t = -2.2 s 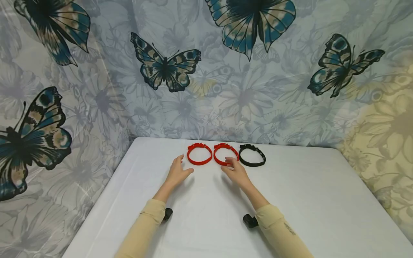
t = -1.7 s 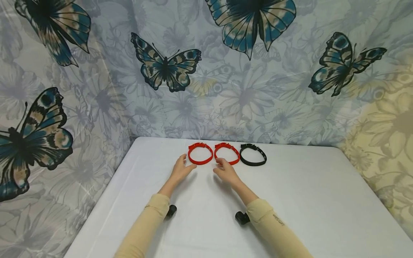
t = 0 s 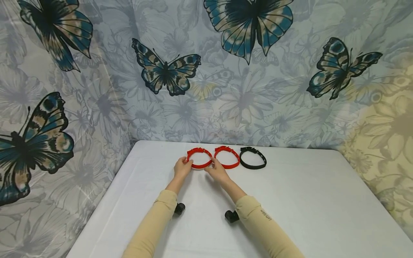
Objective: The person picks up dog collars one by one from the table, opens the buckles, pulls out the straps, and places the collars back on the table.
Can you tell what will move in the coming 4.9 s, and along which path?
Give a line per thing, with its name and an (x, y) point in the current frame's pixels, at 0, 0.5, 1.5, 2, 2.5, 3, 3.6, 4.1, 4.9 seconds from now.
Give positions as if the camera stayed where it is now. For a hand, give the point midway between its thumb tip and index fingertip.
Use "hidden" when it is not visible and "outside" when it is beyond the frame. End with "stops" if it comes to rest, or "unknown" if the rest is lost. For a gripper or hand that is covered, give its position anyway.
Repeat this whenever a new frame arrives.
red dog collar: (199, 158) (199, 159) (203, 157) (209, 158) (216, 159) (220, 159) (223, 160) (224, 160) (227, 161)
left hand: (194, 159) (194, 161) (198, 161) (203, 162) (210, 165) (214, 165) (218, 167) stops
right hand: (213, 163) (214, 163) (222, 162) (226, 163) (233, 167) (236, 167) (240, 167) (242, 167) (246, 166)

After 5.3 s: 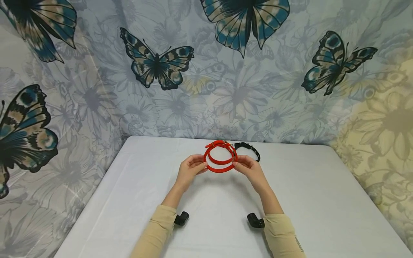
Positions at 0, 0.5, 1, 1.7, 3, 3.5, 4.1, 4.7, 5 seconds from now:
red dog collar: (220, 157) (220, 159) (219, 161) (221, 162) (221, 160) (221, 162) (222, 165) stops

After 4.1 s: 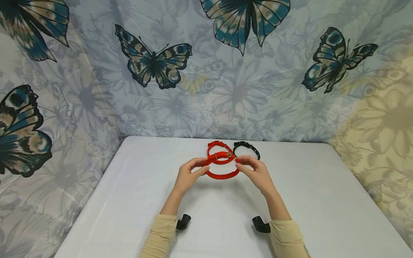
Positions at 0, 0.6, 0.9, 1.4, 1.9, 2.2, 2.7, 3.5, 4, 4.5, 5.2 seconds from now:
red dog collar: (222, 166) (221, 167) (220, 168) (220, 169) (220, 171) (220, 170) (219, 171) (220, 173) (219, 174) (220, 175) (221, 178)
left hand: (215, 164) (214, 165) (214, 165) (215, 166) (216, 167) (216, 165) (216, 168) (219, 169) (219, 169) (221, 171) (224, 174)
right hand: (242, 162) (241, 164) (240, 165) (240, 166) (240, 166) (239, 167) (238, 167) (237, 168) (235, 169) (235, 169) (233, 172)

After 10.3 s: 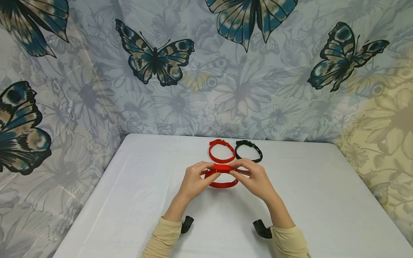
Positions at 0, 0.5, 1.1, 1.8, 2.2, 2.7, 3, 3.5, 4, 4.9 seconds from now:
left hand: (224, 172) (227, 173) (227, 176) (225, 177) (225, 176) (226, 175) (226, 174) (221, 168) (219, 167) (218, 166)
right hand: (236, 172) (232, 173) (228, 176) (226, 177) (227, 176) (227, 174) (227, 174) (231, 171) stops

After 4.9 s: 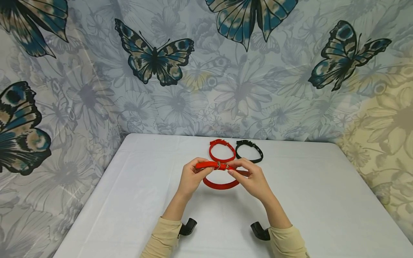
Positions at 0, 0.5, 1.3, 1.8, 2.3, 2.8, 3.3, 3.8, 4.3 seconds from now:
red dog collar: (219, 175) (220, 176) (221, 177) (222, 179) (221, 177) (221, 178) (226, 181) stops
left hand: (218, 166) (218, 166) (220, 168) (220, 169) (218, 167) (218, 168) (222, 172) (224, 177) (223, 176)

